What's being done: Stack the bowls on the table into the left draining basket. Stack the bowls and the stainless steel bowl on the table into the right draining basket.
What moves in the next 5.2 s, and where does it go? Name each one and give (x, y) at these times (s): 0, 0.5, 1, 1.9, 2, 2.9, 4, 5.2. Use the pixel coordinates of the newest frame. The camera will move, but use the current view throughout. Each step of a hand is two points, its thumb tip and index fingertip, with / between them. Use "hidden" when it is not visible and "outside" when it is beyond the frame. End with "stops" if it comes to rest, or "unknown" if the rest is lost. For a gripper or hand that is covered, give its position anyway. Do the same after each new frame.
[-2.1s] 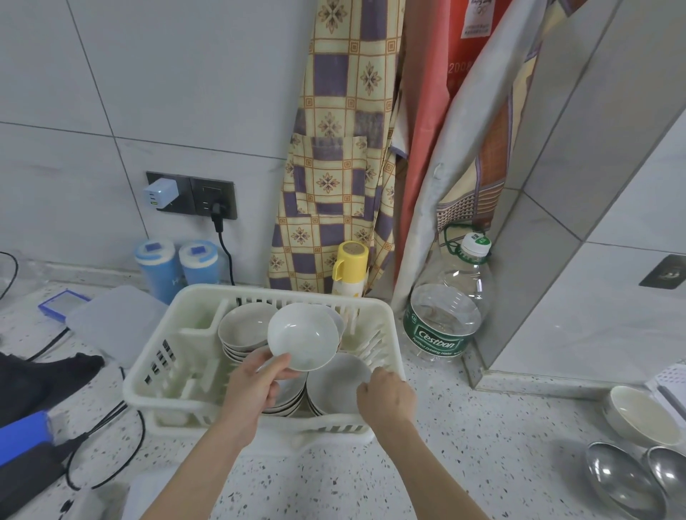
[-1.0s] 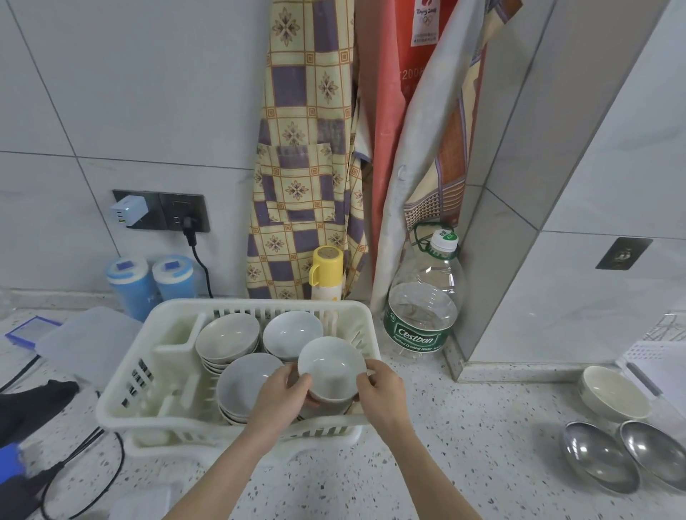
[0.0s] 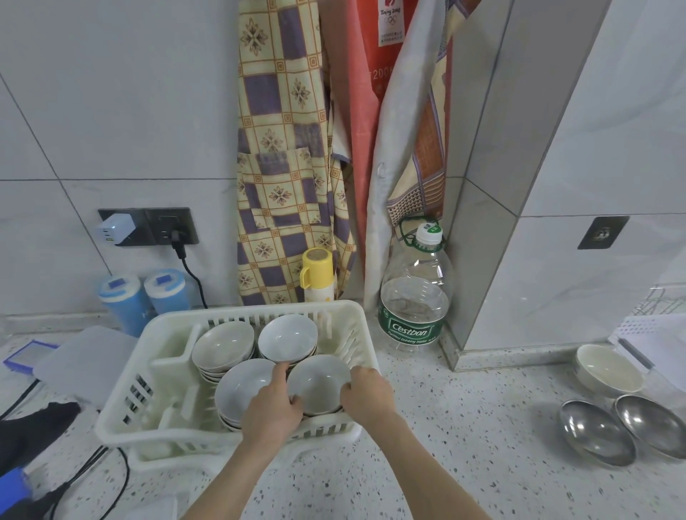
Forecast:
small white ceramic bowl: (319, 384) (320, 383) (350, 383) hidden hidden hidden hidden hidden
cream bowl with grid pattern: hidden hidden outside outside outside outside outside (680, 331)
left hand: (295, 391)/(287, 358) (301, 390)/(297, 373) (438, 442)/(443, 449) outside outside outside outside (664, 344)/(650, 337)
right hand: (354, 384)/(353, 388) (350, 373)/(347, 365) (504, 415)/(488, 409) outside outside outside outside outside/(685, 334)

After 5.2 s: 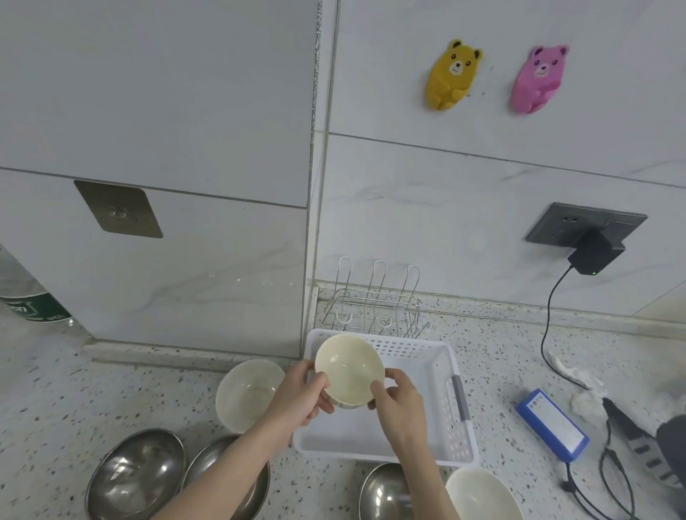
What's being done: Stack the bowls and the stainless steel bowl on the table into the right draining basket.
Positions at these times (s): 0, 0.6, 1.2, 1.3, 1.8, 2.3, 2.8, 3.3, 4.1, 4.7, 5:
white ceramic bowl: (249, 395) (249, 395) (256, 395) (257, 395) (256, 389) (263, 402) (342, 434) (386, 410) (369, 380) (378, 381) (379, 385)
white ceramic bowl: (482, 497) (482, 497) (482, 497) (482, 497) (482, 497) (482, 497) (473, 504) (519, 450) (393, 370) (395, 367) (398, 367)
left hand: (323, 382)/(327, 368) (264, 367)/(262, 360) (226, 388)/(221, 394) (226, 399)/(226, 400) (222, 407)/(229, 402) (236, 423)/(239, 424) (316, 458)/(320, 458) (362, 435)/(365, 437) (348, 406)/(350, 408) (355, 406)/(356, 406) (357, 408)/(358, 409)
right hand: (377, 378)/(374, 373) (375, 377)/(378, 369) (368, 382)/(376, 374) (367, 378)/(380, 374) (414, 449)/(414, 433) outside outside (559, 516)/(547, 505) (431, 396)/(424, 412) (430, 404)/(426, 401) (425, 408)/(422, 409)

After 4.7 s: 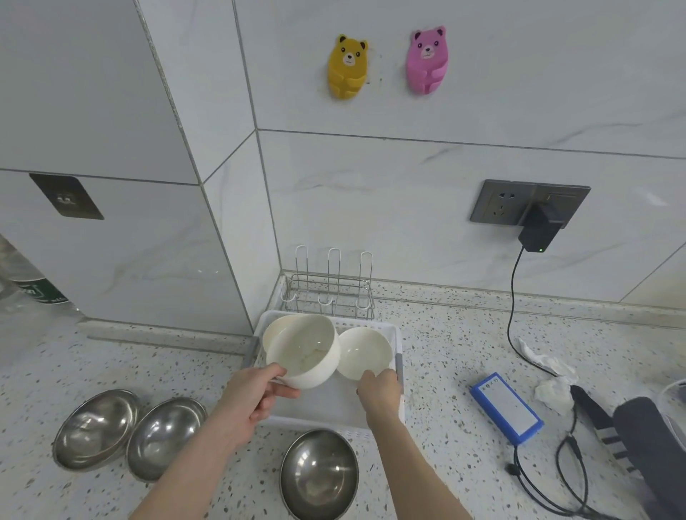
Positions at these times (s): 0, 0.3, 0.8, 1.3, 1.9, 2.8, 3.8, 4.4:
white ceramic bowl: (304, 351) (305, 353) (328, 350) (368, 352) (365, 349) stops
left hand: (282, 372)/(286, 374) (283, 374)/(287, 376) (305, 366)/(310, 370) (345, 355)/(346, 364) (340, 358)/(333, 365) (335, 373)/(331, 378) (152, 485)/(160, 479) (158, 473)/(165, 472)
right hand: (370, 380)/(372, 379) (363, 383)/(359, 383) (384, 373)/(384, 364) (390, 372)/(387, 370) (386, 364)/(388, 359) (386, 366)/(395, 356) (282, 512)/outside outside

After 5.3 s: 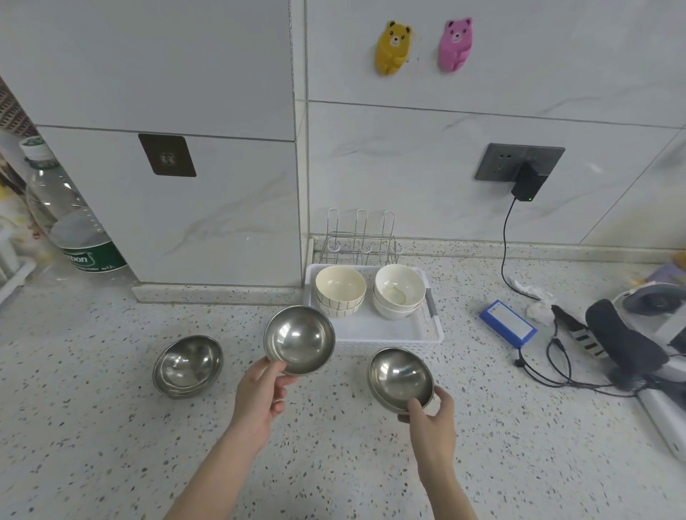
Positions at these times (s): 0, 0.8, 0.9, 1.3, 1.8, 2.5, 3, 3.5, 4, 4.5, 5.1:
stainless steel bowl: (401, 380) (426, 320) (424, 321) (413, 319) (402, 323) (410, 327) stops
stainless steel bowl: (299, 340) (331, 316) (333, 316) (342, 325) (330, 321) (334, 318) (343, 310) (347, 315) (345, 321) (328, 325) (339, 326)
left hand: (287, 362)/(285, 355) (318, 327)/(319, 333) (319, 328)/(319, 333) (324, 334)/(325, 343) (311, 331)/(316, 343) (315, 323)/(314, 331) (323, 307)/(320, 325) (332, 298)/(327, 297) (333, 324)/(330, 305) (282, 313)/(288, 305) (172, 375)/(144, 368)
right hand: (411, 402)/(432, 385) (454, 315)/(454, 309) (456, 310)/(453, 323) (443, 300)/(438, 309) (423, 311)/(419, 316) (378, 295)/(374, 286) (361, 311)/(366, 313) (360, 296)/(369, 308) (350, 304)/(363, 316) (335, 315)/(349, 316) (255, 356)/(261, 341)

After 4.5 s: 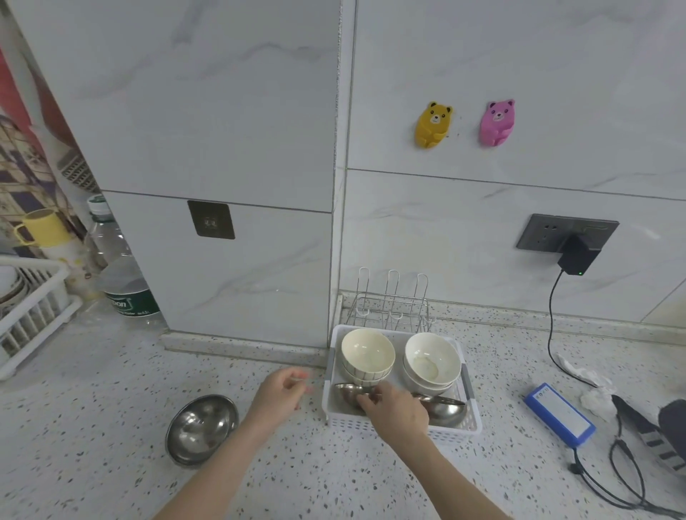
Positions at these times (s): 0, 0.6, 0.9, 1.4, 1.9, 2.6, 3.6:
stainless steel bowl: (202, 430) (202, 430) (206, 429) (276, 389) (365, 368) (370, 360) (368, 382)
left hand: (303, 382)/(310, 373) (183, 440)/(158, 426) (186, 447)/(181, 435) (254, 396)/(260, 403) (338, 344)/(345, 361) (349, 335)/(349, 356) (337, 361)/(339, 355)
right hand: (360, 389)/(374, 390) (270, 430)/(278, 410) (237, 450)/(252, 414) (297, 397)/(301, 371) (388, 368)/(393, 358) (383, 339)/(386, 360) (395, 376)/(400, 365)

